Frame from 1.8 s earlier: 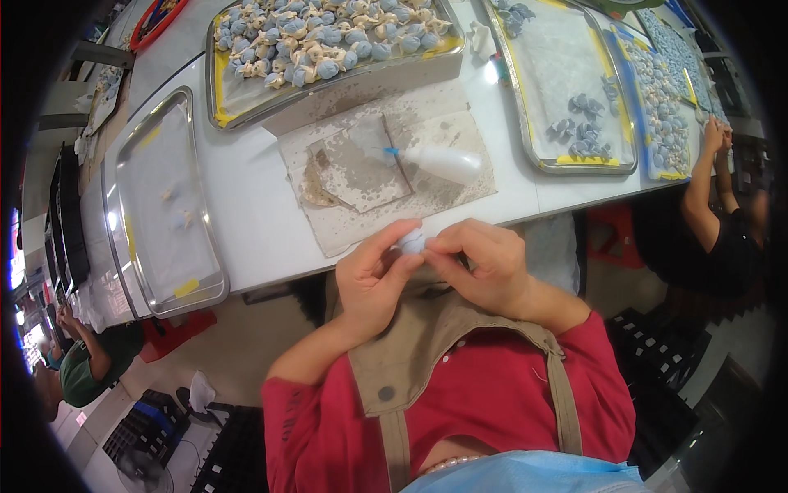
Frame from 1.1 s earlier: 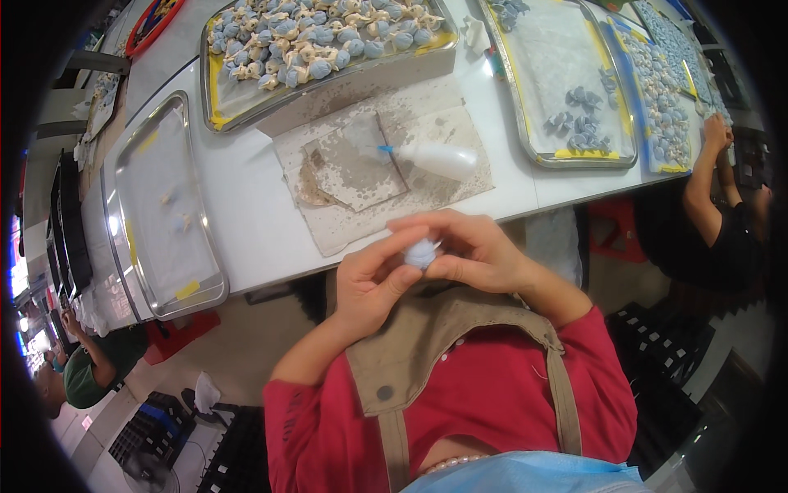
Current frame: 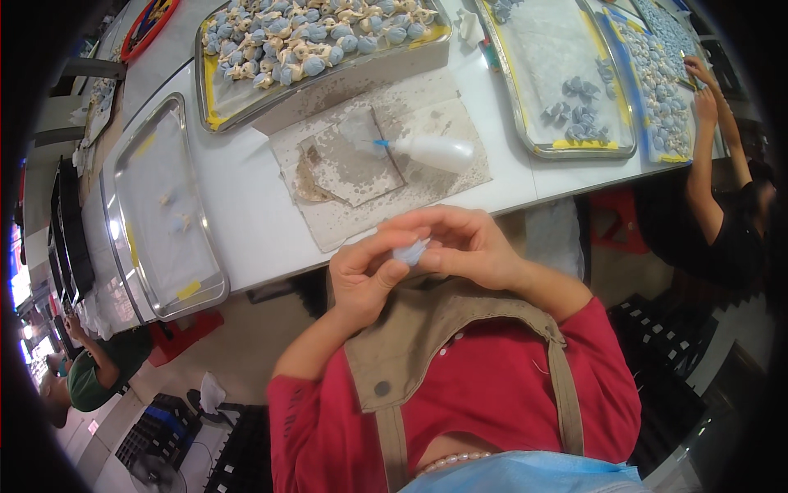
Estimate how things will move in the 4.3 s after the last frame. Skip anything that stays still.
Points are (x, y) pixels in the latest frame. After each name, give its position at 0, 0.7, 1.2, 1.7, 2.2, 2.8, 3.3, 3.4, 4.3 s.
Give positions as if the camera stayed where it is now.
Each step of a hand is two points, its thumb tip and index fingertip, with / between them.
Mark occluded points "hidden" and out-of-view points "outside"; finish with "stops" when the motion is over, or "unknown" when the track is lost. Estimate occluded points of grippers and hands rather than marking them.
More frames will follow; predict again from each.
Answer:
white glue bottle with blue nozzle: (436, 152) (436, 152) (436, 152) (432, 146) (481, 200) (475, 233) (481, 223) (482, 223) (439, 145)
small blue and cream figurine: (410, 253) (188, 249) (165, 201) stops
small blue and cream figurine: hidden hidden hidden (210, 99) (389, 229) (394, 238) (391, 234) (392, 234) (386, 246)
left hand: (404, 272)/(409, 236) (196, 242)/(184, 237) (250, 72)/(257, 54) (224, 100)/(216, 81) (398, 243)/(390, 211) (406, 252)/(397, 219) (402, 249)/(394, 219) (401, 249)/(393, 219) (368, 256)/(386, 224)
right hand: (422, 257)/(395, 222) (458, 161)/(454, 148) (465, 144)/(465, 120) (441, 158)/(443, 123) (475, 212)/(489, 180) (454, 243)/(483, 211) (462, 234)/(489, 204) (462, 232)/(489, 204) (450, 137)/(454, 131)

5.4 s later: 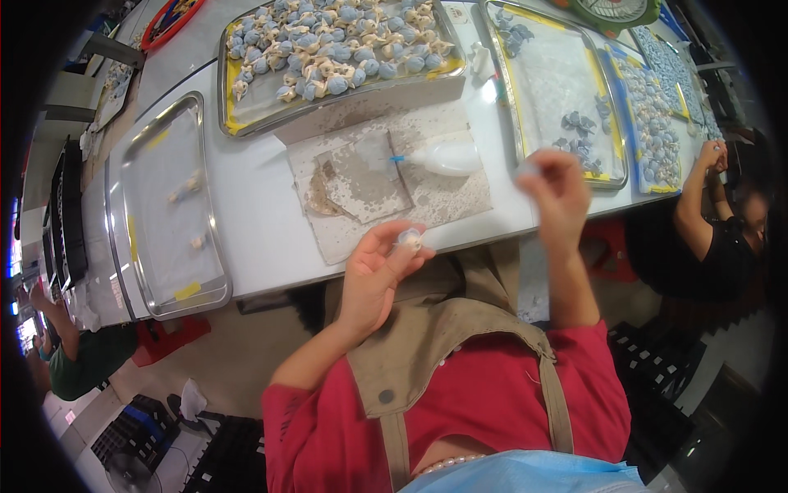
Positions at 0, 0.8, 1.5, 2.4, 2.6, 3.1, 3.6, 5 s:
small blue and cream figurine: (410, 242) (412, 247) (421, 260) (427, 273) (428, 274) (420, 270) (316, 263) (175, 298)
small blue plastic piece: (527, 170) (415, 242) (423, 257) (429, 272) (430, 273) (422, 269) (320, 260) hidden
left hand: (407, 248)/(408, 226) (416, 261)/(417, 226) (423, 278)/(424, 241) (431, 286)/(432, 257) (432, 285)/(435, 258) (427, 281)/(426, 255) (320, 270)/(309, 247) (381, 245)/(375, 225)
right hand: (520, 176)/(535, 162) (436, 257)/(436, 250) (434, 273)/(417, 230) (435, 279)/(413, 241) (438, 280)/(416, 242) (431, 274)/(404, 236) (417, 251)/(398, 223) (450, 178)/(463, 146)

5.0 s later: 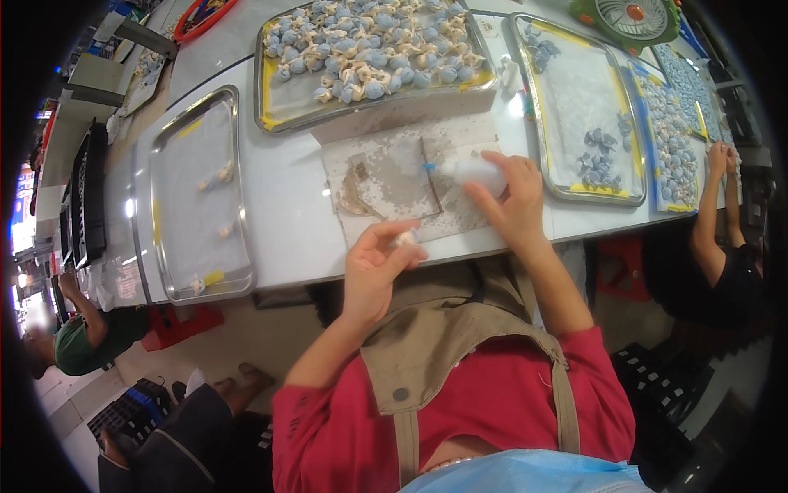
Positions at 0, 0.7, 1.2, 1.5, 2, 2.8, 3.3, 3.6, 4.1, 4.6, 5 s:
white glue bottle with blue nozzle: (475, 175) (517, 256) (499, 262) (501, 260) (504, 256) (470, 163) (470, 149) stops
small blue and cream figurine: (405, 240) (423, 254) (422, 255) (422, 254) (423, 253) (423, 260) (436, 257) (438, 254) (429, 240) (429, 248) (433, 252)
small blue plastic piece: hidden hidden hidden hidden hidden hidden hidden hidden (559, 153) (432, 244) (436, 247)
left hand: (409, 247)/(403, 228) (432, 266)/(423, 235) (433, 270)/(426, 238) (433, 269)/(426, 238) (431, 266)/(424, 238) (416, 272)/(422, 241) (433, 266)/(434, 237) (437, 261)/(439, 236) (433, 251)/(430, 226) (436, 261)/(427, 224) (435, 265)/(433, 233)
right hand: (476, 187)/(490, 157) (504, 266)/(529, 236) (477, 274)/(508, 242) (480, 269)/(510, 240) (484, 265)/(513, 239) (487, 160)/(490, 155) (601, 142)/(597, 126) (594, 127)/(593, 118) (565, 161)/(565, 144) (450, 257)/(450, 243) (455, 261)/(452, 254)

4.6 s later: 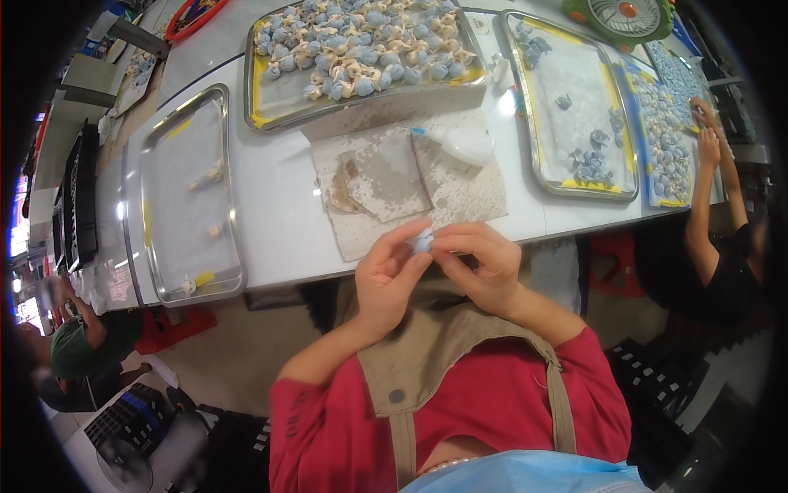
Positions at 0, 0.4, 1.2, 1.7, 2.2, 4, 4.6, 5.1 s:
white glue bottle with blue nozzle: (462, 144) (462, 144) (462, 144) (462, 144) (462, 144) (462, 144) (490, 171) (513, 249)
small blue and cream figurine: (420, 244) (426, 247) (437, 264) (437, 267) (436, 263) hidden (228, 268) (228, 268)
small blue and cream figurine: hidden hidden hidden hidden hidden (267, 96) (425, 241) (421, 249)
small blue plastic piece: (424, 240) (427, 243) (436, 263) (436, 268) (432, 263) hidden hidden hidden
left hand: (427, 257)/(418, 219) (426, 261)/(424, 229) (429, 281)/(433, 249) (429, 279)/(435, 255) (437, 283)/(432, 245) (272, 99)/(266, 90) (426, 254)/(426, 221) (431, 263)/(421, 232)
right hand: (442, 252)/(442, 239) (447, 257)/(443, 250) (436, 285)/(423, 235) (436, 285)/(419, 245) (442, 274)/(418, 234) (490, 157)/(495, 139) (482, 183)/(495, 162) (502, 255)/(522, 229)

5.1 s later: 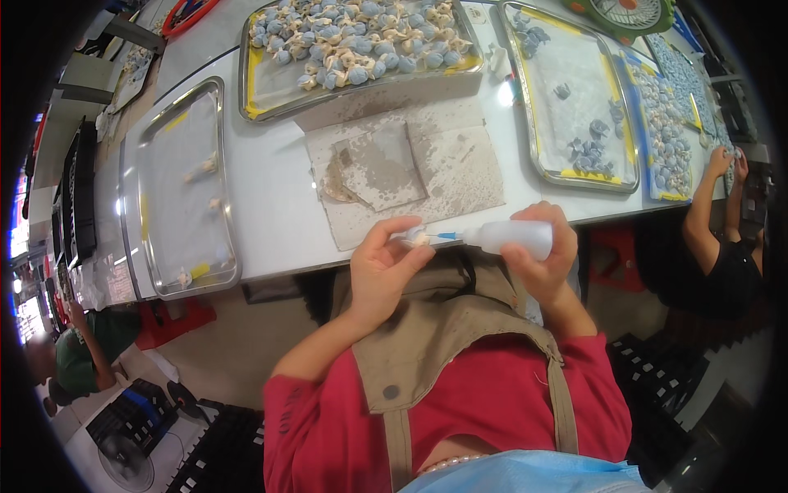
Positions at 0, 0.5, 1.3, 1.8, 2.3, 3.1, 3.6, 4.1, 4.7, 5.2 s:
white glue bottle with blue nozzle: (510, 238) (494, 244) (500, 233) (471, 170) (460, 147) stops
small blue and cream figurine: (416, 238) (411, 239) (416, 236) (409, 241) (416, 242) (437, 254) (424, 233) (430, 234) (435, 244) (443, 250)
small blue plastic piece: hidden hidden hidden hidden hidden hidden (428, 230) (427, 235) (433, 247) (439, 254)
left hand: (426, 252)/(417, 221) (425, 255)/(416, 222) (422, 249)/(414, 221) (407, 255)/(408, 228) (422, 253)/(421, 226) (441, 261)/(446, 224) (426, 248)/(425, 212) (426, 248)/(426, 222) (428, 254)/(431, 226) (432, 267)/(434, 241)
right hand: (499, 244)/(519, 218) (476, 254)/(500, 225) (483, 240)/(505, 218) (480, 166)/(489, 157) (562, 88)/(573, 82) (460, 256)/(417, 237) (446, 248)/(445, 236) (450, 249)/(446, 240) (447, 251)/(444, 226) (443, 265)/(430, 228)

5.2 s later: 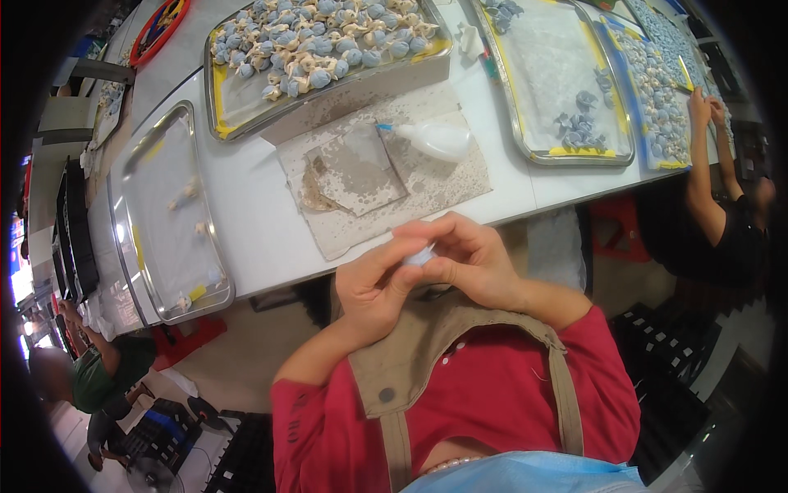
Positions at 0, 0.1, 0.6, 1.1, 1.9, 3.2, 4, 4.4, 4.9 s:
white glue bottle with blue nozzle: (436, 139) (436, 139) (436, 139) (436, 139) (436, 139) (434, 146) (488, 236) (477, 241) (486, 234)
small blue and cream figurine: (420, 256) (419, 256) (411, 259) (416, 258) (191, 247) (187, 260) stops
small blue plastic piece: (422, 255) (421, 255) (414, 257) (417, 257) (201, 239) hidden hidden hidden hidden
left hand: (416, 269)/(416, 242) (417, 269)/(415, 243) (417, 280)/(417, 240) (420, 272)/(420, 243) (211, 237)/(196, 232) (390, 244)/(390, 208) (411, 252)/(396, 218) stops
right hand: (427, 267)/(409, 230) (425, 267)/(410, 231) (420, 274)/(398, 230) (426, 268)/(400, 233) (455, 179)/(449, 160) (447, 165)/(452, 132) (474, 248)/(497, 216) (459, 254)/(487, 220) (467, 244)/(494, 215)

